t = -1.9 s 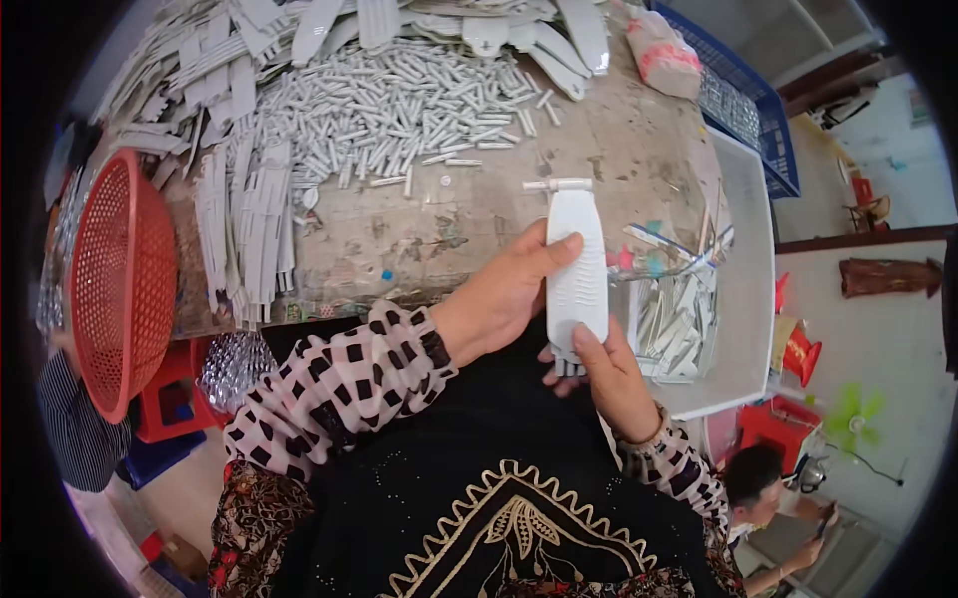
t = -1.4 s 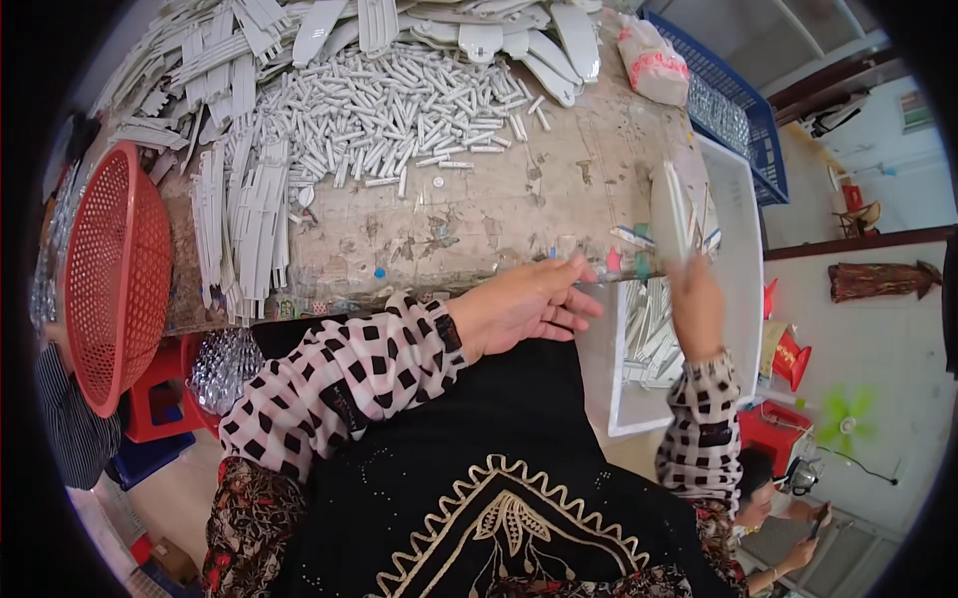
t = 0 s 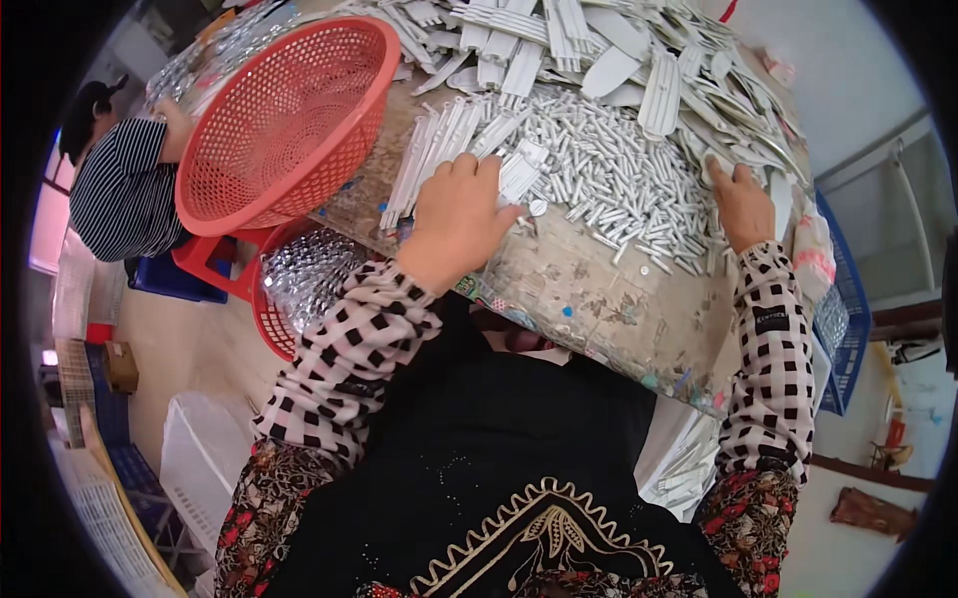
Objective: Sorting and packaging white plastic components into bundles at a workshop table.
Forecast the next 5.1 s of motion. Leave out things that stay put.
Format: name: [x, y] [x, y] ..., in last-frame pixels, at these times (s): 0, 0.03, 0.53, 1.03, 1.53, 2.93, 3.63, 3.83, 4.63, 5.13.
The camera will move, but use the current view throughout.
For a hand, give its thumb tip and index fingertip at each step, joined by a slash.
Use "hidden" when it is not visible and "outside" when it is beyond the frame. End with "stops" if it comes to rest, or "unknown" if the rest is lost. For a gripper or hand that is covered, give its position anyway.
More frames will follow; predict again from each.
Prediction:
white ribbed pronged plastic strip: [506, 182] [505, 181] [491, 176] [582, 280] [595, 308] [630, 328] [603, 335] [641, 336] [584, 278] [591, 278]
white oval plastic cover: [718, 167] [717, 163] [769, 220] [726, 318] [725, 319] [656, 338] [632, 322] [647, 348] [586, 289] [592, 288]
left hand: [508, 204]/[489, 175] [509, 206]/[487, 176] [501, 195]/[482, 164] [599, 257]/[625, 207] [610, 229]/[647, 253] [643, 317]/[658, 272] [640, 301]/[650, 287] [635, 360]/[671, 281] [567, 300]/[555, 280] [565, 304]/[557, 285]
right hand: [726, 193]/[715, 159] [728, 191]/[716, 157] [799, 262]/[797, 242] [736, 343]/[746, 317] [705, 329]/[732, 307] [619, 383]/[663, 321] [615, 360]/[657, 301] [665, 354]/[673, 324] [661, 265]/[661, 238] [617, 271]/[623, 253]

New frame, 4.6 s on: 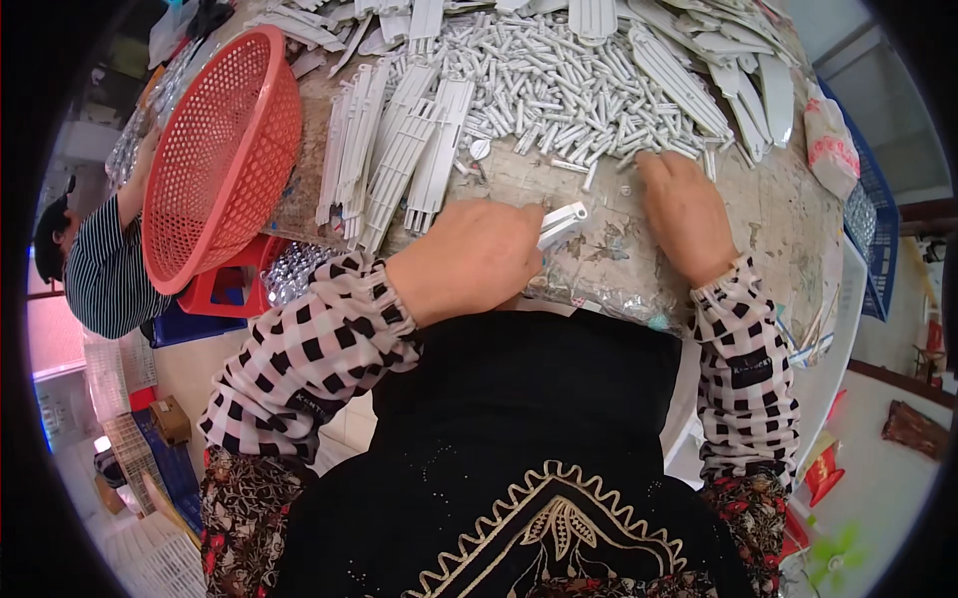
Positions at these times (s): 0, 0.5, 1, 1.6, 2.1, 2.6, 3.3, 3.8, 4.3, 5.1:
white ribbed pronged plastic strip: [554, 220] [562, 218] [560, 219] [562, 227] [557, 228] [615, 264] [890, 324] [814, 328] hidden hidden
white oval plastic cover: [558, 233] [565, 230] [563, 231] [566, 239] [561, 237] [631, 251] [894, 321] [815, 325] hidden hidden
small white plastic pin: hidden [604, 191] [582, 208] hidden hidden [610, 148] hidden hidden hidden hidden
white ribbed pronged plastic strip: [398, 169] [398, 169] [398, 169] [398, 169] [398, 169] [398, 169] [398, 169] [398, 169] [398, 169] [390, 132]
left hand: [537, 251]/[520, 230] [536, 257]/[523, 236] [534, 257]/[524, 237] [527, 262]/[522, 249] [525, 259]/[521, 246] [648, 229]/[660, 221] [710, 344]/[703, 359] [715, 363]/[711, 377] [644, 302]/[655, 311] [424, 162]/[406, 142]
right hand: [651, 184]/[643, 152] [594, 202]/[598, 179] [587, 217]/[590, 199] [531, 123]/[540, 128] [523, 120]/[542, 130] [626, 310]/[615, 281] [852, 370]/[847, 371] [827, 387]/[825, 390] [803, 416]/[816, 413] [721, 116]/[727, 96]

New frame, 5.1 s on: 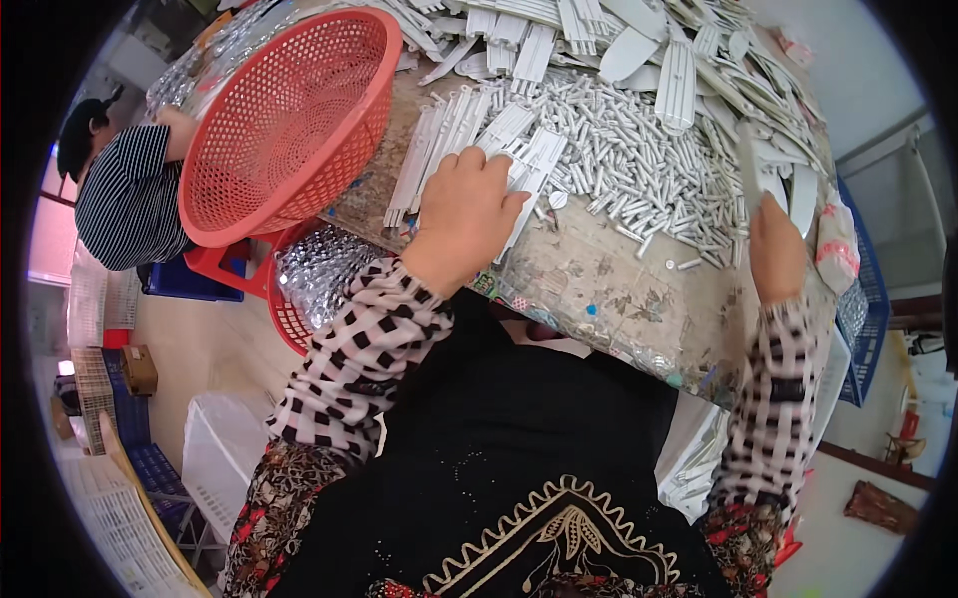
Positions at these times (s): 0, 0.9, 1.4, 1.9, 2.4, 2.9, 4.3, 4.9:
white ribbed pronged plastic strip: [491, 157] [531, 163] [576, 218] [588, 340] [626, 322] [614, 333] [581, 288] [612, 279]
white oval plastic cover: [753, 172] [755, 333] [680, 299] [732, 282] [673, 315] [649, 329] [590, 301] [615, 290]
left hand: [516, 195]/[503, 171] [545, 175]/[536, 123] [556, 234]/[583, 154] [635, 284]/[648, 329] [652, 277]/[666, 266] [640, 316]/[655, 275] [586, 321]/[567, 305] [581, 310]/[581, 281]
right hand: [760, 216]/[768, 198] [782, 341]/[774, 308] [652, 295]/[651, 270] [683, 317]/[707, 262] [653, 351]/[676, 295] [626, 362]/[660, 299] [656, 256]/[649, 238] [640, 258]/[638, 245]

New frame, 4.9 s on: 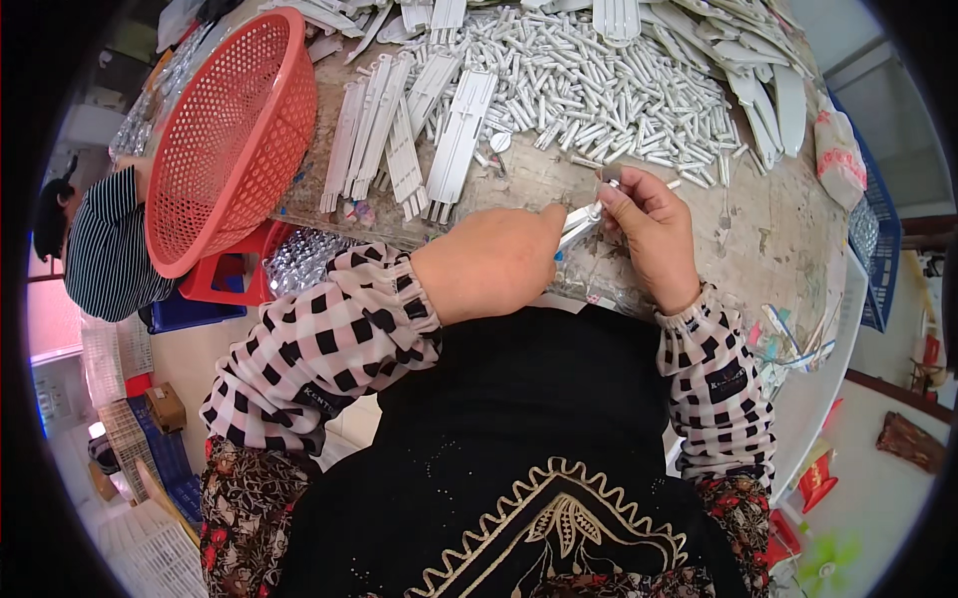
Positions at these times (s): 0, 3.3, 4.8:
white ribbed pronged plastic strip: [575, 220] [921, 391] hidden
white oval plastic cover: [579, 232] [926, 391] hidden
white ribbed pronged plastic strip: [460, 141] [460, 141] [464, 111]
left hand: [545, 261]/[540, 228] [708, 343]/[699, 359] [473, 132]/[443, 127]
right hand: [604, 191]/[601, 178] [882, 436]/[886, 428] [778, 143]/[783, 133]

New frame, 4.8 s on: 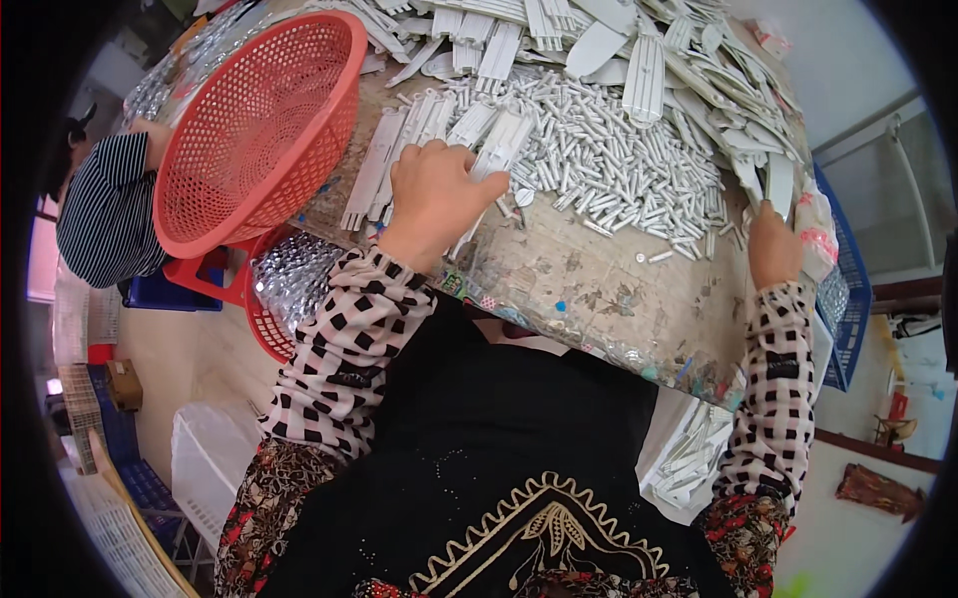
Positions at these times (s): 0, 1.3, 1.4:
white ribbed pronged plastic strip: [493, 161] [621, 310] [622, 310]
white oval plastic cover: [753, 187] [670, 304] [670, 304]
left hand: [497, 182]/[468, 171] [640, 273]/[657, 260] [642, 278]/[657, 261]
right hand: [759, 219]/[764, 209] [643, 355]/[677, 298] [640, 356]/[677, 296]

